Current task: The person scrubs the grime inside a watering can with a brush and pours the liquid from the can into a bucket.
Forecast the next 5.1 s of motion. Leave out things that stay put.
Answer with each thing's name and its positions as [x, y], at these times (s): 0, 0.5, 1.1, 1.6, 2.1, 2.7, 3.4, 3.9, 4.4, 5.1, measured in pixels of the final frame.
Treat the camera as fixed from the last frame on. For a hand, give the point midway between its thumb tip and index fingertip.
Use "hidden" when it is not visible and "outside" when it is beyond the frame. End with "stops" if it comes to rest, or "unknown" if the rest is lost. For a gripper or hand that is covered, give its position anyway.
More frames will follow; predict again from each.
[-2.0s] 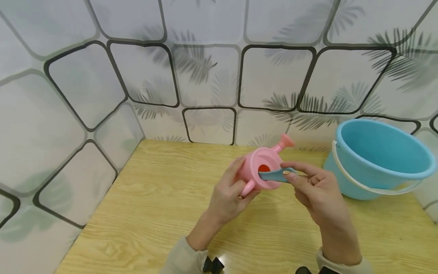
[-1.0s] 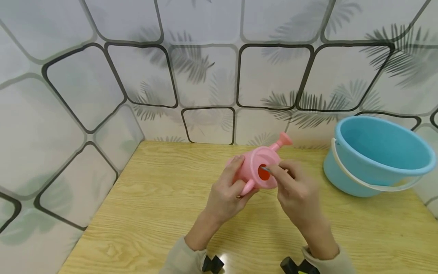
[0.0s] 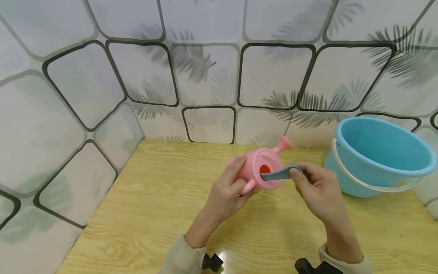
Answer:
pink watering can: [258, 168] [264, 172] [264, 172] [263, 170] [263, 170] [265, 170] [265, 169] [265, 169] stops

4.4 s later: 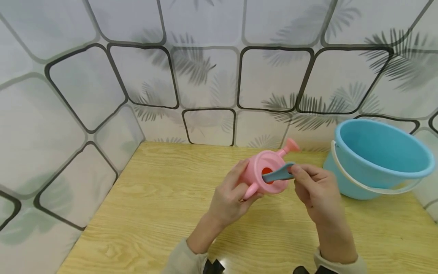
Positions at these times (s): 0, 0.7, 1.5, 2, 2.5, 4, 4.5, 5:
pink watering can: [264, 171] [266, 173] [266, 181] [268, 190] [267, 191] [267, 189] stops
small blue brush: [278, 174] [280, 174] [275, 177] [278, 180] [276, 181] [273, 182] [275, 181] [271, 180]
left hand: [255, 195] [256, 196] [252, 200] [257, 199] [252, 203] stops
right hand: [288, 170] [291, 168] [284, 169] [282, 174] [282, 175] [279, 179] [283, 177] [280, 177]

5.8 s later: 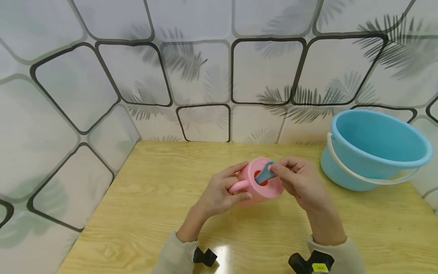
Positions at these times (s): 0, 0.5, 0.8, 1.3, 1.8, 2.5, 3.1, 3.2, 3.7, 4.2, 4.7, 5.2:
pink watering can: [259, 182] [259, 179] [254, 175] [259, 177] [261, 180] [259, 179] [259, 180] [261, 181] [262, 180] [260, 179] [256, 175] [255, 171]
small blue brush: [264, 174] [263, 172] [269, 168] [271, 170] [268, 173] [263, 177] [271, 177] [275, 175] [273, 173] [271, 171] [274, 165] [272, 165]
left hand: [245, 196] [243, 195] [239, 192] [243, 195] [245, 197] [243, 197] [244, 197] [244, 199] [245, 197] [243, 194] [243, 188] [242, 185]
right hand: [273, 170] [270, 163] [278, 160] [278, 161] [274, 165] [262, 178] [275, 171] [283, 166] [279, 165] [281, 163] [288, 156] [283, 160]

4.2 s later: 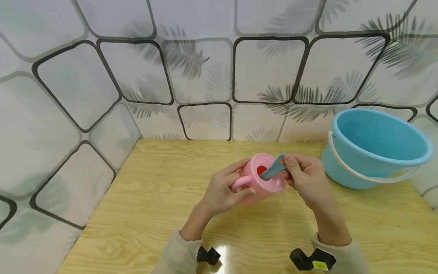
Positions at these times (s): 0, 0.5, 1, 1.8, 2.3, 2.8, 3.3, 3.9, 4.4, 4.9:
pink watering can: [262, 177] [258, 173] [257, 170] [262, 172] [262, 171] [261, 172] [261, 171] [261, 170] [261, 171] [263, 174]
left hand: [245, 192] [245, 186] [244, 183] [247, 191] [248, 190] [247, 190] [247, 191] [246, 190] [246, 190] [248, 193]
right hand: [283, 162] [290, 155] [285, 158] [282, 167] [276, 170] [276, 165] [276, 165] [287, 160] [281, 160] [278, 163]

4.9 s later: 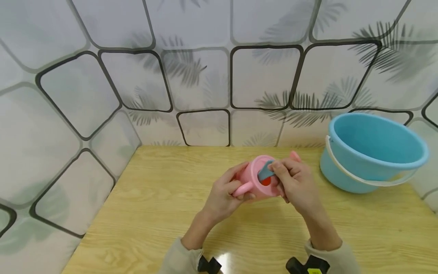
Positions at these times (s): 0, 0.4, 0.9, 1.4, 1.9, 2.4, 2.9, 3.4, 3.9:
pink watering can: [261, 178] [259, 178] [260, 178] [257, 173] [252, 169] stops
left hand: [246, 198] [246, 198] [246, 198] [247, 193] [241, 188] stops
right hand: [275, 167] [275, 166] [269, 174] [260, 180] [262, 170] [263, 169] [262, 177] [263, 172] [263, 172]

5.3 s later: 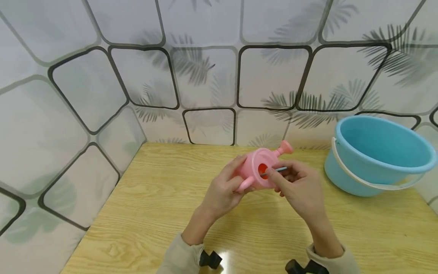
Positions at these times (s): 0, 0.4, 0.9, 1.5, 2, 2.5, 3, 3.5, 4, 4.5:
pink watering can: [258, 168] [256, 168] [259, 169] [259, 170] [259, 170] [258, 170] [259, 171] [260, 169] [260, 171] [262, 177]
right hand: [269, 170] [271, 167] [275, 168] [269, 172] [280, 169] [287, 167] [297, 167] [298, 168] [294, 170] [288, 172]

